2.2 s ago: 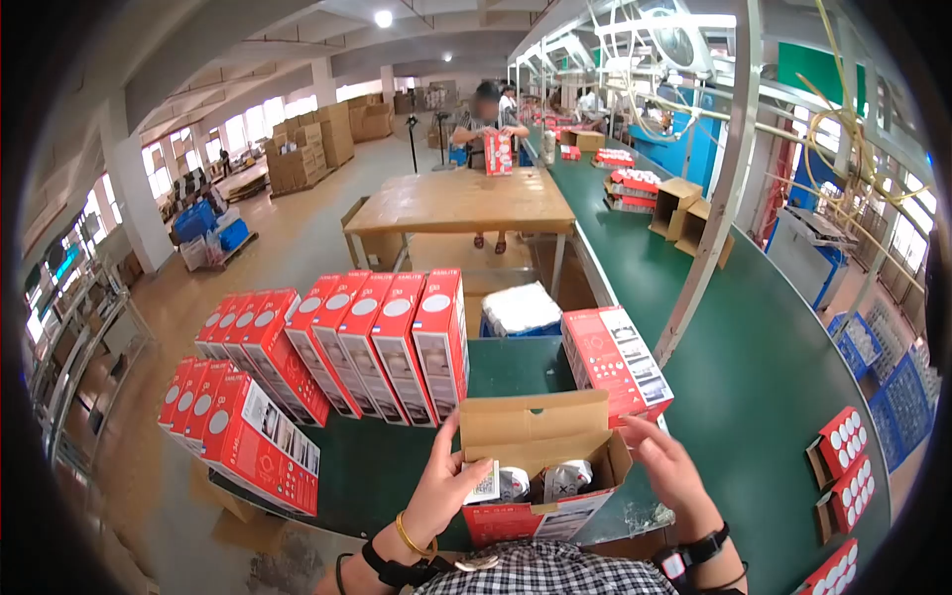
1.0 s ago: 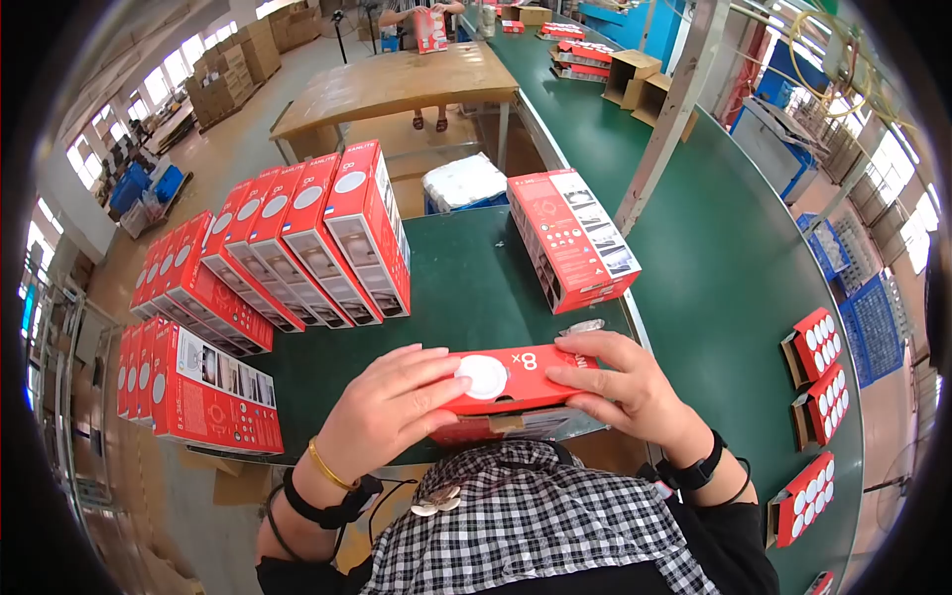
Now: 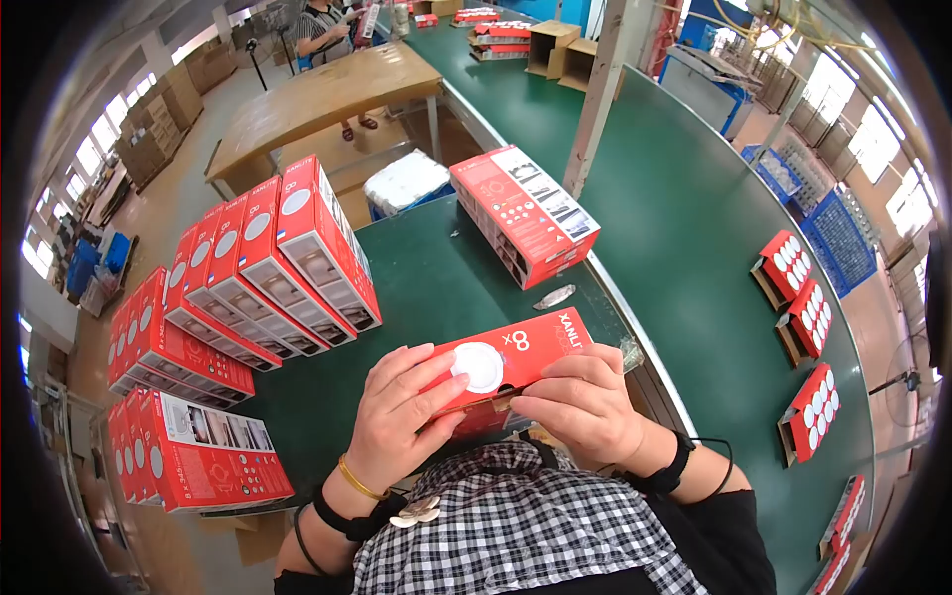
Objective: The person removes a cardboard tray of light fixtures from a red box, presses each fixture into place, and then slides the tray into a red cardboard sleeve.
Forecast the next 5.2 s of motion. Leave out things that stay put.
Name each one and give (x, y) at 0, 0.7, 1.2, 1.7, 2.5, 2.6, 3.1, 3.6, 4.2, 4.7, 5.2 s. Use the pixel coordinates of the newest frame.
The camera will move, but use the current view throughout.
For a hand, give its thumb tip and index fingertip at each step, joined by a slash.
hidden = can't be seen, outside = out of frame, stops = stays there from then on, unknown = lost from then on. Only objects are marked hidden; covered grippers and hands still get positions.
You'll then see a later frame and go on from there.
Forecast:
red Xanlite light box: (506, 375) (503, 380) (504, 372) (504, 369) (506, 364) (487, 351) (523, 187) (522, 190) (531, 184) stops
red Xanlite light box: (326, 245) (326, 245) (326, 245) (326, 245) (326, 245) (326, 245) (326, 245) (328, 237) (424, 324) (471, 367) (477, 370)
left hand: (455, 415)/(464, 382) (456, 422)/(466, 390) (457, 415)/(463, 380) (457, 417)/(466, 385) (486, 377)/(476, 328) (479, 337)/(465, 294) (378, 117)/(365, 106) (314, 217)/(289, 203) (397, 346)/(384, 303) (435, 393)/(433, 362) (469, 367)/(465, 360)
right hand: (534, 422)/(513, 404) (534, 423)/(514, 405) (535, 412)/(512, 393) (521, 403)/(519, 391) (563, 380)/(575, 292) (544, 399)/(545, 334) (609, 208)/(592, 209) (592, 192)/(588, 201) (562, 309)/(550, 300) (527, 354)/(493, 280) (524, 355)/(503, 288)

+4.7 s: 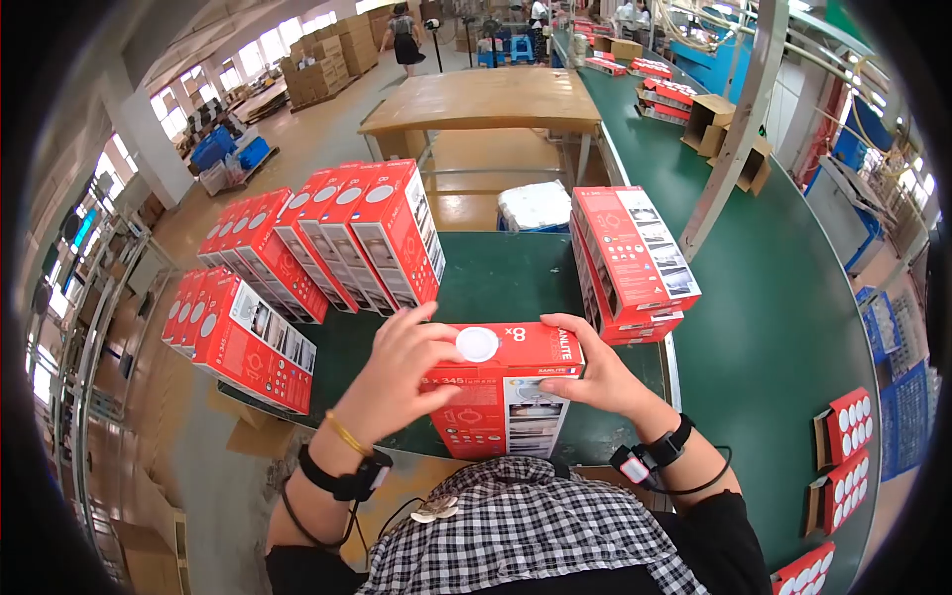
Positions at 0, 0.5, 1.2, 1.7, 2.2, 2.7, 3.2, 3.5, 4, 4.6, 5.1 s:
red Xanlite light box: (501, 387) (503, 391) (490, 394) (488, 395) (487, 398) (485, 398) (490, 398) (487, 391) (488, 386) (495, 391) (456, 438)
left hand: (448, 385)/(456, 359) (482, 376)/(479, 368) (458, 438)/(466, 434) (464, 408)/(476, 388) (466, 405)/(476, 395) (478, 407)/(476, 396) (486, 407)/(478, 395) (487, 412)/(480, 400) (495, 396)/(491, 392) (445, 418)/(446, 394) (430, 411)/(433, 391)
right hand: (540, 393)/(543, 319) (536, 392)/(543, 328) (494, 372)/(496, 350) (493, 393)/(490, 352) (498, 390)/(491, 351) (500, 390)/(490, 352) (502, 404)/(485, 345) (501, 386)/(488, 335) (514, 383)/(485, 325) (527, 380)/(501, 332) (525, 471)/(529, 415)

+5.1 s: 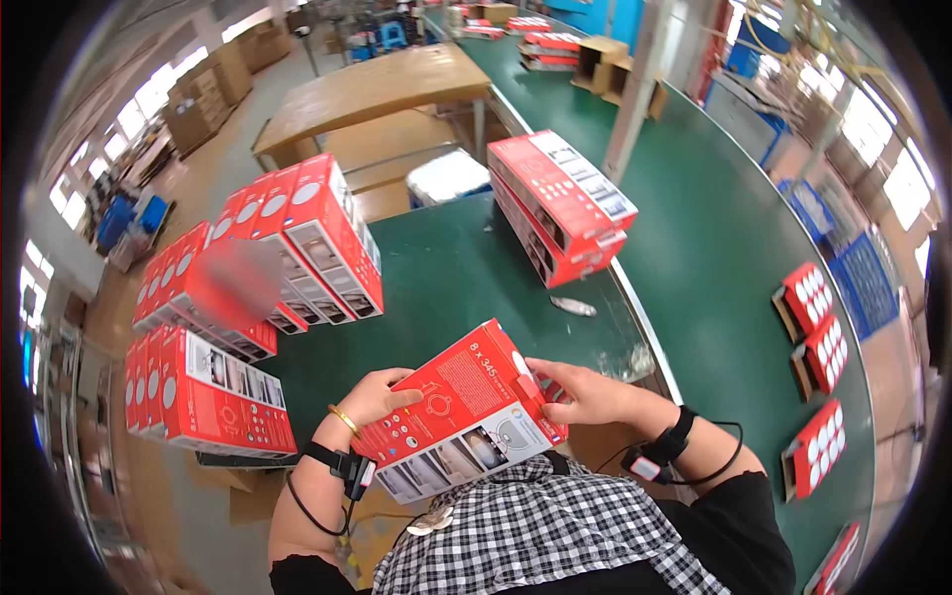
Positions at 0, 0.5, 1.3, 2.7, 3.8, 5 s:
red Xanlite light box: (454, 416) (454, 433) (470, 420) (444, 430) (370, 344) (406, 374)
cardboard tray of light fixtures: hidden hidden hidden (535, 392) (590, 393) (591, 393)
white instruction sheet: hidden hidden hidden hidden (562, 397) (449, 324)
left hand: (424, 394)/(417, 377) (441, 398)/(436, 392) (447, 396)/(446, 376) (431, 397)/(425, 392) (363, 354)/(340, 304) (394, 310)/(394, 304)
right hand: (545, 414)/(524, 361) (596, 402)/(596, 380) (555, 381)/(555, 344) (546, 396)/(554, 396) (665, 376)/(661, 372) (668, 372)/(655, 372)

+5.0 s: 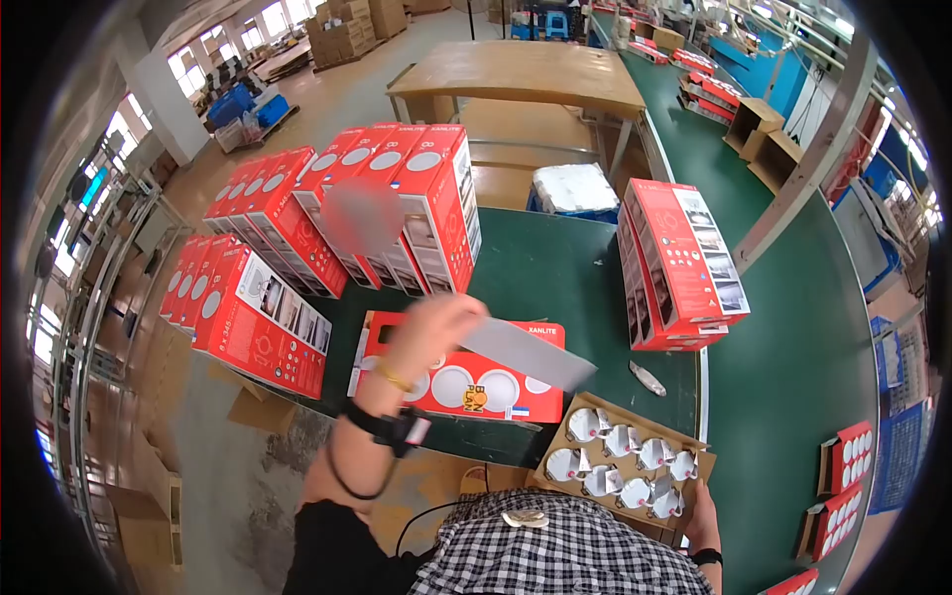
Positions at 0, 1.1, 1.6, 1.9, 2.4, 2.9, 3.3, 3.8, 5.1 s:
cardboard tray of light fixtures: (622, 464) (636, 471) (600, 428) (465, 383) (467, 386) (472, 394) stops
white instruction sheet: (524, 353) (379, 312) stops
left hand: (474, 325)/(477, 318) (589, 446)/(580, 423) (513, 395)/(508, 380) (360, 359)/(361, 352) (371, 363)/(372, 341) (390, 351)/(395, 344) (391, 348)/(396, 342) (377, 391)/(379, 384) (434, 354)/(435, 350)
right hand: (700, 481)/(689, 475) (708, 488)/(701, 482) (702, 444)/(699, 437) (549, 388)/(556, 373) (421, 400)/(407, 377) (411, 377)/(408, 347) (412, 378)/(410, 347) (406, 418)/(398, 398) (454, 380)/(452, 357)

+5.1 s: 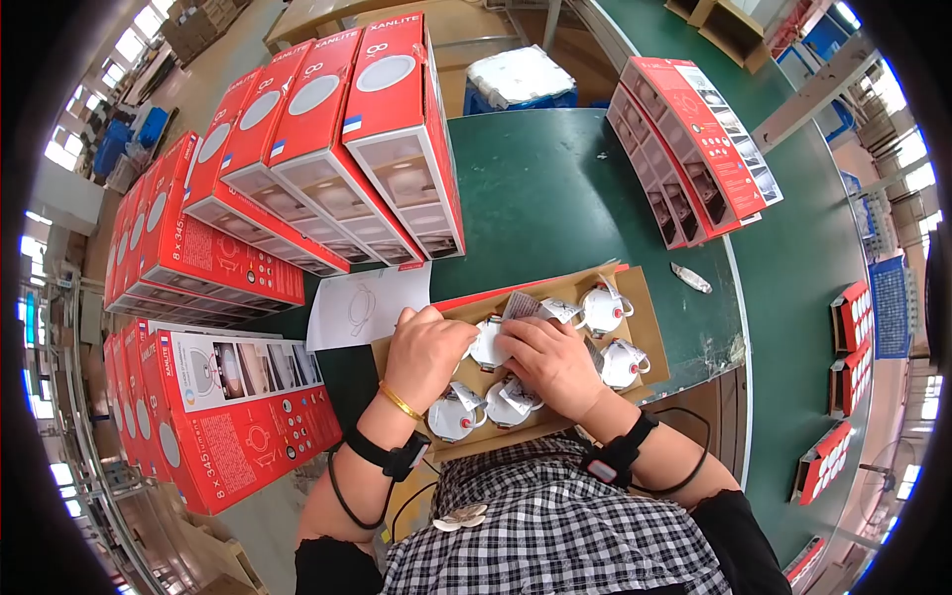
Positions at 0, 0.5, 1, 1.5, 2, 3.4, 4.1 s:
left hand: (474, 342)/(472, 337) (473, 342)/(472, 337) (473, 340)/(471, 337) (475, 339)/(471, 337) (495, 395)/(492, 391) (519, 356)/(522, 349) (553, 385)/(552, 378)
right hand: (512, 365)/(501, 340) (513, 364)/(503, 340) (513, 364)/(503, 338) (513, 364)/(504, 340) (527, 406)/(523, 387) (552, 368)/(548, 349) (594, 396)/(589, 377)

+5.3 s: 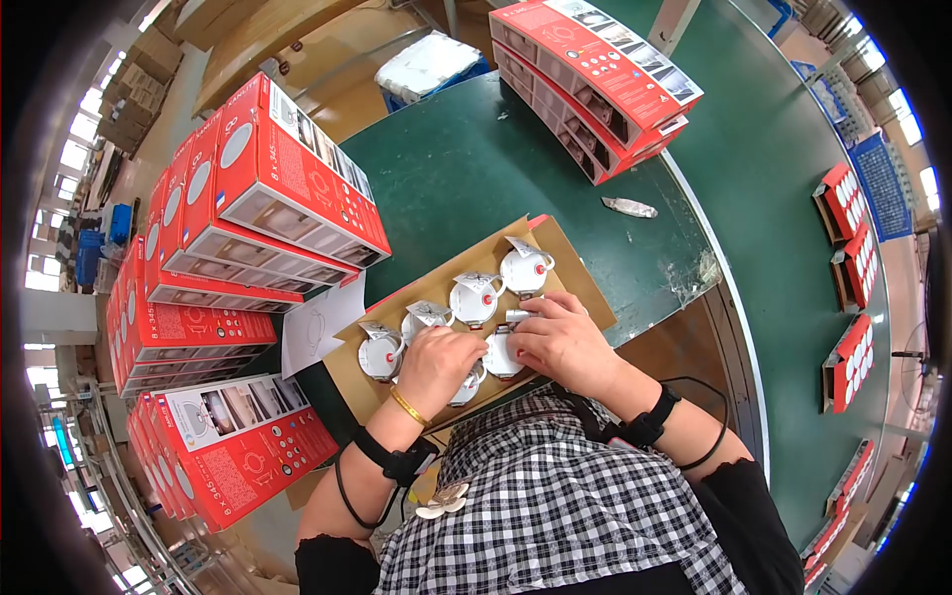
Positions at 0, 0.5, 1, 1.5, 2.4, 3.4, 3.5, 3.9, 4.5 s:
left hand: (482, 355)/(480, 351) (505, 271)/(502, 267) (505, 268)/(499, 264) (504, 269)/(502, 264) (525, 278)/(522, 272) (547, 325)/(547, 320) (546, 327)/(547, 322) (503, 264)/(502, 259) (505, 268)/(504, 263)
right hand: (525, 358)/(519, 347) (551, 282)/(543, 269) (548, 284)/(539, 265) (545, 285)/(536, 260) (576, 297)/(569, 268) (574, 304)/(569, 294) (572, 307)/(567, 297) (548, 268)/(550, 249) (537, 273)/(542, 250)

